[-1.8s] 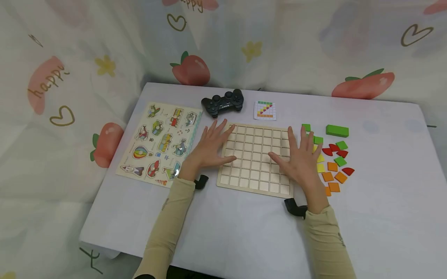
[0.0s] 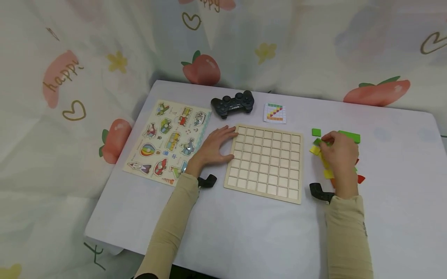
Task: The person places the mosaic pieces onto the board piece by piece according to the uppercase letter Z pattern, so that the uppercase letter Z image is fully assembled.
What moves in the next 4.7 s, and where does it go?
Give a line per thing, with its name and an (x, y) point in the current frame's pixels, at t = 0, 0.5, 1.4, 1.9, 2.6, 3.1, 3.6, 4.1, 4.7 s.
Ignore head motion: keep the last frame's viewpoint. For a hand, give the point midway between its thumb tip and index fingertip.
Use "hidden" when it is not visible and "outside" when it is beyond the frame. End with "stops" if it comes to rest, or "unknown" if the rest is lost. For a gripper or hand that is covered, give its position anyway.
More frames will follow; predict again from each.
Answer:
green square tile: (318, 143) (255, 131) (250, 132) stops
green square tile: (316, 133) (316, 133) (316, 132) (316, 131) (285, 125) (259, 132) stops
green square tile: (329, 146) (329, 146) (329, 146) (329, 146) (329, 146) (329, 146) (329, 146) (328, 146) (317, 135)
right hand: (329, 141) (266, 129) (302, 122) (321, 131) (295, 123) (268, 131) (287, 132) (336, 147) (325, 134)

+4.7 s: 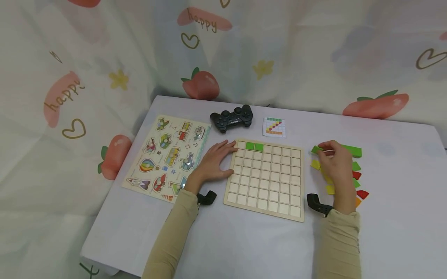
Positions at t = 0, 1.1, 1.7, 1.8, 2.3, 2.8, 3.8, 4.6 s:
green square tile: (317, 150) (267, 148) stops
green square tile: (355, 166) (355, 166) (354, 166) (354, 166) (353, 165) (346, 159) (277, 149) (277, 150)
right hand: (325, 148) (277, 149) (337, 154) (348, 158) (366, 165) (355, 156) (287, 150) (357, 166)

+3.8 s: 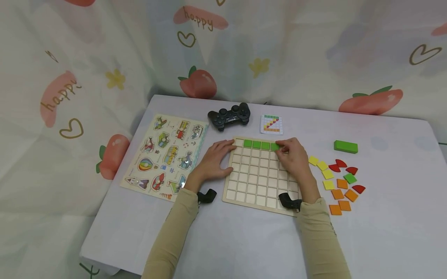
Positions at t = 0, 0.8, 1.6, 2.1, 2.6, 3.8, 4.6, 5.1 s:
green square tile: (350, 178) (350, 178) (349, 177) (328, 161) (285, 148) stops
yellow square tile: (313, 160) (313, 160) (313, 160) (313, 160) hidden (313, 159) (274, 155) (274, 155)
right hand: (284, 147) (354, 161) (358, 180) (336, 160) (294, 146) (320, 161) (283, 156) (297, 155)

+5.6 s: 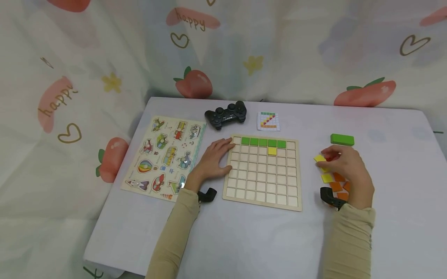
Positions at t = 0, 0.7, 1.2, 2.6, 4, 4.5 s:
yellow square tile: (320, 158) (272, 154) (262, 159) stops
yellow square tile: (323, 169) (323, 169) (323, 169) (300, 153) (253, 166) (253, 166)
right hand: (325, 160) (280, 155) (270, 159) (307, 153) (287, 161) (330, 180)

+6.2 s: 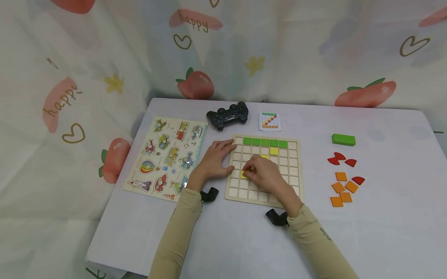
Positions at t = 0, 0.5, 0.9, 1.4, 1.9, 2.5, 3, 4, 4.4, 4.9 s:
red quarter-circle tile: (339, 156) (339, 156) (339, 156) (339, 155) (330, 152) (287, 152) (287, 155) (283, 151) stops
red quarter-circle tile: (334, 160) (334, 160) (334, 160) (334, 160) (334, 160) (334, 160) (334, 160) (334, 160) (328, 159) (325, 156)
right hand: (251, 173) (253, 174) (276, 156) (345, 155) (335, 149) (296, 149) (297, 152) (302, 148) (334, 159) (329, 155)

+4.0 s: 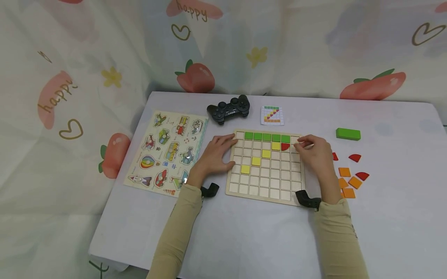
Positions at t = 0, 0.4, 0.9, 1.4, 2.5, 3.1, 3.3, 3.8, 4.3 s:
red quarter-circle tile: (335, 157) (332, 155) (329, 152) (287, 148) (275, 154) stops
right hand: (305, 143) (337, 154) (333, 150) (295, 148) (283, 155) (281, 155) (282, 156) (284, 152) (347, 147)

